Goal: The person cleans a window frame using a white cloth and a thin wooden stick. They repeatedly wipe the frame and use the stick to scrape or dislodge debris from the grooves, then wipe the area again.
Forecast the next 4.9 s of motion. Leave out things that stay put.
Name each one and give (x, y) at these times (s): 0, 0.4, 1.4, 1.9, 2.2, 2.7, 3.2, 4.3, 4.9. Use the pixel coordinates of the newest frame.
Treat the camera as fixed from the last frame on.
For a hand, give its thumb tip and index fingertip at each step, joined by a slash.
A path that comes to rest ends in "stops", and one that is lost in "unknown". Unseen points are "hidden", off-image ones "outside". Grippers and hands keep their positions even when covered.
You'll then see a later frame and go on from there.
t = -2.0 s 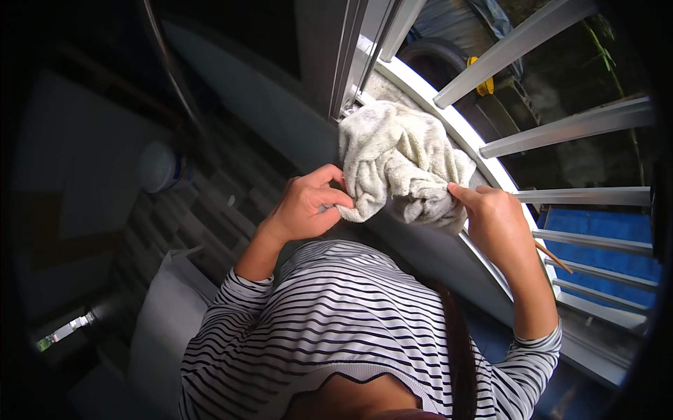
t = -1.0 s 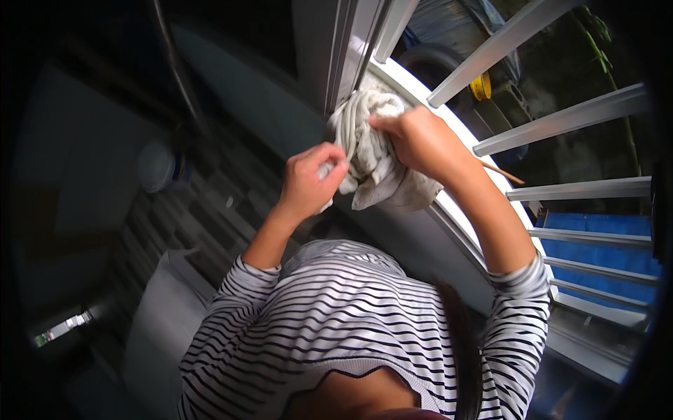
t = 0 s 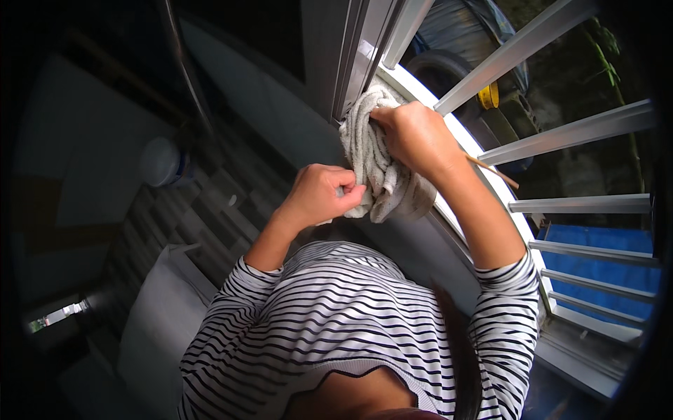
white cloth: (379, 163) (379, 164) (352, 142) (407, 191) (370, 169) (396, 168) (412, 222) (394, 207) (405, 229)
thin wooden stick: (480, 163) (484, 156) (451, 187) (519, 280) (477, 230) (526, 242) (493, 234) (515, 263) (498, 292)
left hand: (360, 190)/(344, 192) (369, 208)/(350, 204) (345, 176)/(328, 179) (358, 212)/(343, 209) (343, 190)/(328, 192) (347, 195)/(355, 168) (352, 210)/(360, 197) (357, 204)/(364, 191) (373, 205)/(380, 194)
right hand: (393, 129)/(376, 119) (397, 133)/(379, 126) (388, 144)/(378, 123) (462, 219)/(455, 197) (410, 160)/(404, 141) (446, 194)/(432, 180) (460, 209)/(450, 192) (458, 223)/(440, 202) (455, 238)/(443, 212)

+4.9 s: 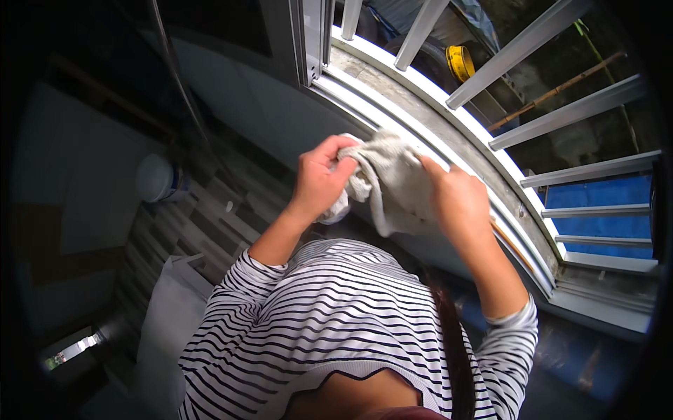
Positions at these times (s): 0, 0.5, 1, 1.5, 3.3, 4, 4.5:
white cloth: (391, 181) (300, 140) (451, 217) (497, 268) (526, 227) (469, 190) (430, 134)
thin wooden stick: (500, 233) (388, 145) (535, 266) (561, 340) hidden (532, 258) (449, 184)
left hand: (356, 161)/(362, 150) (287, 139)/(283, 124) (429, 226)/(438, 215) (491, 235)/(489, 237) outside (398, 113)/(397, 103) (387, 100)/(386, 85)
right hand: (444, 184)/(428, 161) (329, 128)/(330, 126) (492, 230)/(484, 214) (551, 292)/(550, 286) (594, 286)/(600, 270) (521, 262)/(530, 265) (447, 177)/(459, 184)

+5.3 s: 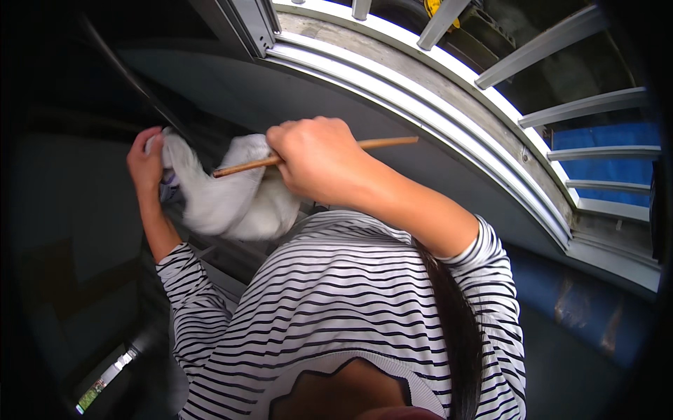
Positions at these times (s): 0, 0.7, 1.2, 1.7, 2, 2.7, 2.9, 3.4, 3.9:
white cloth: (233, 197) (272, 149) (512, 144) (484, 192) (497, 193) (489, 204) (476, 196) (452, 178) (469, 195)
thin wooden stick: (316, 154) (438, 159) (522, 219) (552, 247) (584, 258) (577, 307) (583, 284) (540, 265) (556, 295)
left hand: (153, 134)/(153, 125) (70, 144)/(74, 133) outside (339, 163)/(365, 130) (340, 116)/(376, 107) (351, 149)/(357, 140) (351, 143)/(357, 138) (346, 135)/(346, 134) (355, 136)/(350, 132)
right hand: (286, 163)/(288, 160) (410, 131)/(393, 145) unknown

